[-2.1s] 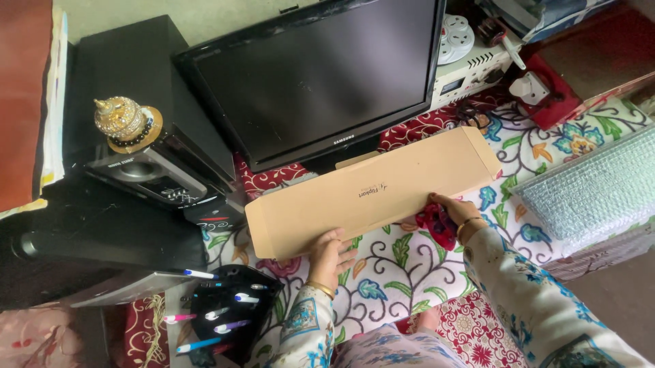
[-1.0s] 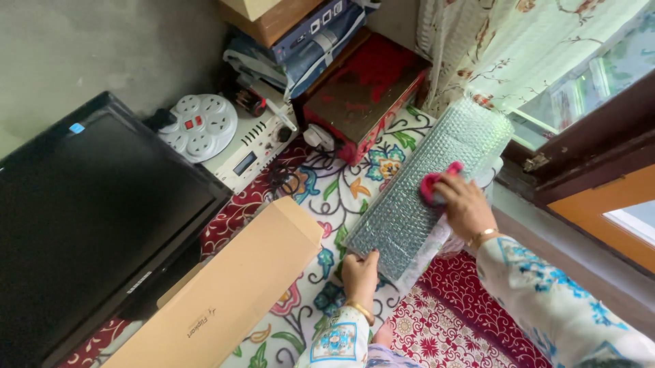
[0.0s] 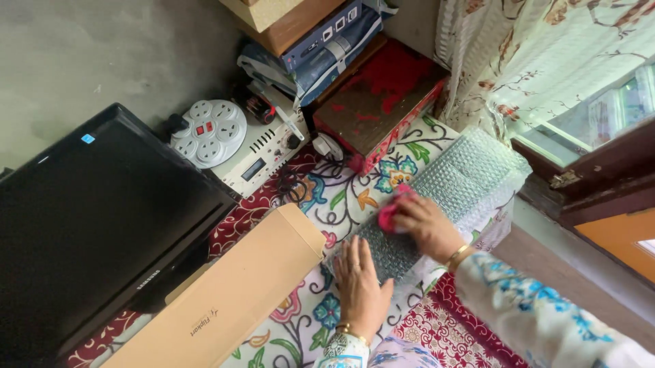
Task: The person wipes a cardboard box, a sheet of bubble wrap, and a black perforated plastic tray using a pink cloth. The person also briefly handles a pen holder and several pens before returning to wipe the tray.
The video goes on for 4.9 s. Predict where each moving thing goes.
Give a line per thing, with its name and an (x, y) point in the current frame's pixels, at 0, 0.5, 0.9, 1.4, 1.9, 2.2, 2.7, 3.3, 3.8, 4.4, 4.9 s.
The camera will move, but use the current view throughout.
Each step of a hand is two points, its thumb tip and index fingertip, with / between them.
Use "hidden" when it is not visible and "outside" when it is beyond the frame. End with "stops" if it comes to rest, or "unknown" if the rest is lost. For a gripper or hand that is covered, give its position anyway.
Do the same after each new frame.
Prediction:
pink patterned cloth: (395, 210) (413, 215) (418, 207) (442, 170) (485, 180) (430, 232) (399, 236) (376, 255) (365, 302) (395, 227) (398, 208)
bubble-wrapped keyboard: (430, 204) (421, 211) (425, 209) (420, 211) (425, 215) (422, 213) (437, 200) (401, 231) (396, 221) (391, 224) (387, 217)
left hand: (392, 280)/(360, 238) (412, 277)/(378, 228) (410, 277)/(378, 232) (409, 280)/(377, 234) (393, 282)/(382, 237) (392, 276)/(391, 248) (377, 277)/(376, 253) (356, 295)/(361, 265) (337, 269)/(335, 265) (369, 273)/(358, 240) (399, 281)/(358, 234)
right hand: (415, 230)/(393, 218) (432, 240)/(403, 225) (422, 238)/(406, 213) (435, 189)/(425, 170) (480, 203)/(465, 181) (432, 266)/(412, 246) (408, 276)/(385, 255) (388, 279)/(370, 271) (384, 321)/(358, 318) (403, 250)/(378, 248) (413, 228)/(382, 224)

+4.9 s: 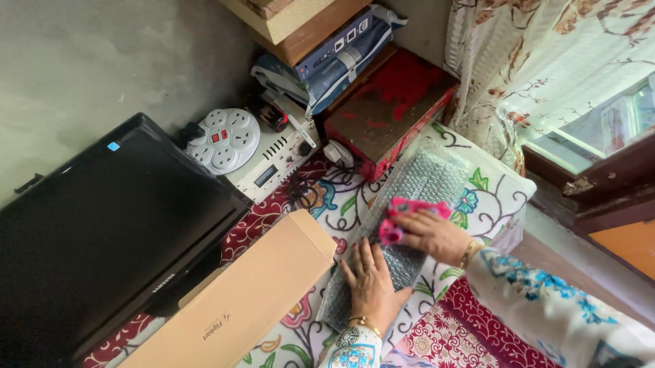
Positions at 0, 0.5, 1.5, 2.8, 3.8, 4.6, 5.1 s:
pink patterned cloth: (409, 217) (412, 224) (415, 261) (377, 232) (394, 240) (461, 227) (434, 229)
bubble-wrapped keyboard: (399, 227) (401, 226) (401, 228) (412, 245) (390, 243) (365, 242) (327, 255)
left hand: (412, 290)/(370, 243) (411, 290)/(370, 242) (385, 309)/(374, 272) (327, 290)/(325, 278) (319, 278)/(300, 264) (294, 277)/(268, 271) (237, 291)/(212, 280)
right hand: (425, 237)/(394, 233) (409, 245)/(388, 229) (412, 295)/(389, 274) (369, 259)/(356, 248) (401, 264)/(382, 254) (452, 193)/(452, 168) (426, 206)/(425, 176)

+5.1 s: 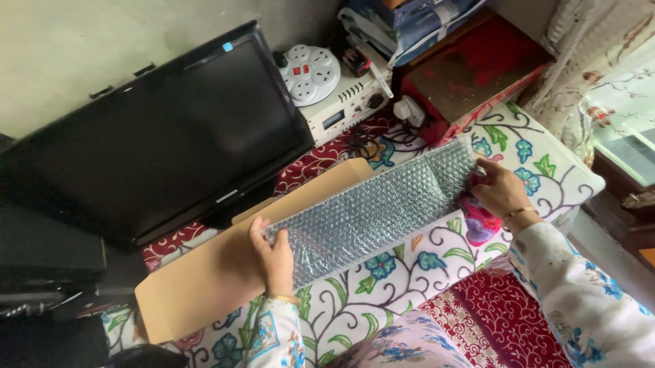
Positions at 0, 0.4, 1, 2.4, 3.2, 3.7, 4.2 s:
pink patterned cloth: (479, 212) (408, 221) (377, 228) (257, 246) (232, 237) (281, 209) (340, 192)
bubble-wrapped keyboard: (370, 215) (301, 228) (276, 236) (258, 230) (253, 230) (253, 233) (247, 241)
left hand: (281, 230)/(259, 216) (220, 247)/(198, 235) (201, 259)/(175, 249) (254, 292)/(226, 256) (247, 294)/(203, 257) (240, 282)/(207, 256) (240, 285)/(207, 259)
right hand: (476, 188)/(480, 160) (407, 194)/(406, 166) (373, 199)/(373, 176) (251, 261)/(237, 240) (236, 260)/(218, 240) (278, 229)/(262, 213) (331, 215)/(318, 200)

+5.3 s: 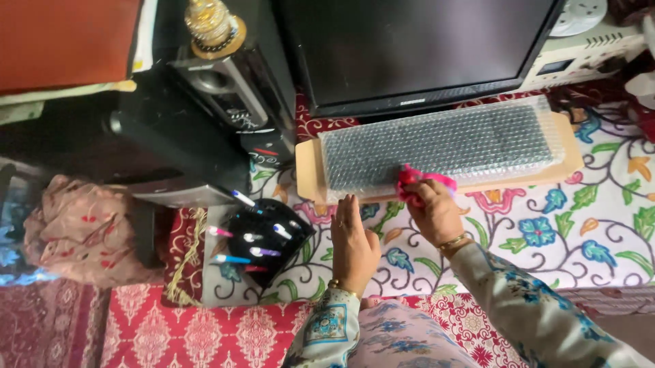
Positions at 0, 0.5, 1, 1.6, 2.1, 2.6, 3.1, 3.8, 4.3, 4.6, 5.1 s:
pink patterned cloth: (425, 184) (362, 223) (370, 232) stops
black perforated pen holder: (266, 240) (266, 240) (290, 233) (299, 219) (307, 225) (304, 221) (297, 229) (293, 234) (289, 238) (295, 247) (295, 247)
bunch of pens: (266, 240) (266, 240) (266, 240) (313, 215) (332, 193) (307, 238) (294, 214) (301, 228) (305, 223) (386, 212) (476, 223)
light blue pen: (231, 260) (231, 260) (231, 260) (231, 260) (231, 260) (231, 260) (231, 260) (231, 260) (253, 274) (295, 237) (374, 228)
left hand: (367, 229)/(351, 196) (312, 267)/(298, 243) (307, 266)/(285, 246) (328, 238)/(299, 216) (326, 246)/(302, 220) (322, 248)/(300, 219) (321, 255)/(298, 224) (316, 267)/(304, 256) (308, 262)/(305, 255) (353, 245)/(349, 241) (448, 238)/(451, 227)
right hand: (412, 200)/(409, 186) (331, 242)/(331, 211) (322, 242)/(331, 212) (336, 213)/(338, 211) (353, 192)/(347, 188) (317, 240)/(321, 233) (314, 213)/(314, 199) (314, 234)/(315, 223) (310, 225)/(313, 215) (380, 205)/(378, 210) (473, 222)/(475, 223)

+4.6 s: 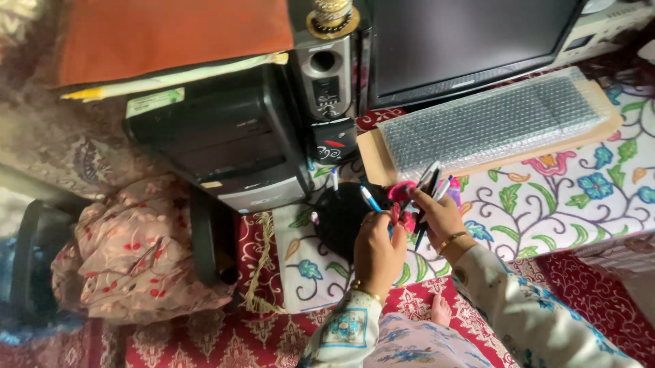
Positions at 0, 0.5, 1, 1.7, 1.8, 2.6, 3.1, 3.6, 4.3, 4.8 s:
pink patterned cloth: (418, 200) (418, 200) (418, 200) (418, 200) (418, 200) (418, 200) (418, 200) (418, 200) (385, 210) (367, 224)
bunch of pens: (430, 189) (500, 201) (493, 195) (504, 197) stops
light blue pen: (374, 203) (434, 195) (478, 190) (467, 203) stops
pink and white pen: (315, 218) (315, 218) (315, 218) (318, 229) (317, 230) (318, 209) (424, 193) (476, 192) (473, 203) (473, 203)
white pen with blue cap: (335, 179) (335, 179) (335, 179) (335, 179) (335, 179) (331, 186) (449, 186) (495, 188) (487, 193) (487, 193)
left hand: (400, 225)/(395, 222) (477, 217)/(477, 208) (460, 214)/(454, 193) (334, 239)/(316, 237) (329, 238)/(308, 229) (331, 221)/(326, 216) (422, 217)/(418, 215) (466, 214)/(463, 210) (341, 225)/(324, 209) (325, 228)/(325, 239)
right hand: (412, 192)/(409, 198) (494, 203)/(494, 205) (492, 198)/(507, 179) (341, 223)/(334, 204) (335, 224)/(330, 205) (337, 207)/(336, 195) (434, 206)/(435, 201) (476, 216)/(480, 207) (388, 222)/(382, 206) (360, 245)/(358, 226)

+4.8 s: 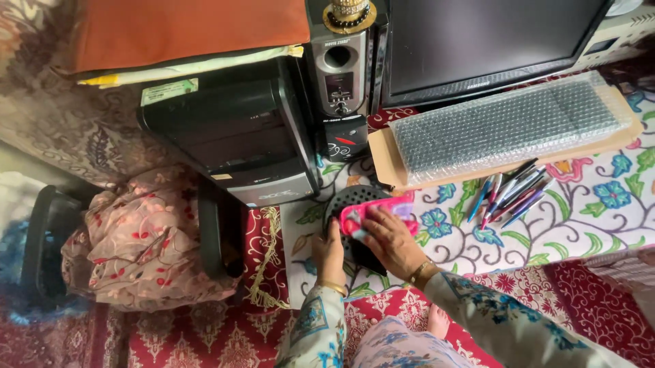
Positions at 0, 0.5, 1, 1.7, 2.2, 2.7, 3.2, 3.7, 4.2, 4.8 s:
pink patterned cloth: (379, 215) (438, 188) (586, 140) (601, 161) (588, 155) (583, 143) (628, 89) (629, 79) outside (600, 172)
black perforated pen holder: (358, 220) (434, 185) (503, 204) (558, 153) (558, 152) (565, 147) (548, 155) (571, 146) (551, 157) (572, 154)
left hand: (334, 219)/(334, 230) (377, 192)/(383, 188) (462, 175)/(465, 182) (477, 155)/(475, 159) (484, 149)/(486, 155) (499, 143)/(496, 155) (544, 179)/(536, 153) (557, 180)/(551, 148) (549, 185)/(543, 155) (524, 169)/(517, 155)
right hand: (370, 238)/(368, 218) (414, 213)/(401, 189) (518, 180)/(512, 160) (527, 212)/(526, 189) (535, 204)/(539, 183) (539, 193)/(542, 174) (554, 150)/(555, 135) (597, 135)/(598, 120) (560, 153)/(559, 127) (612, 173)/(627, 157)

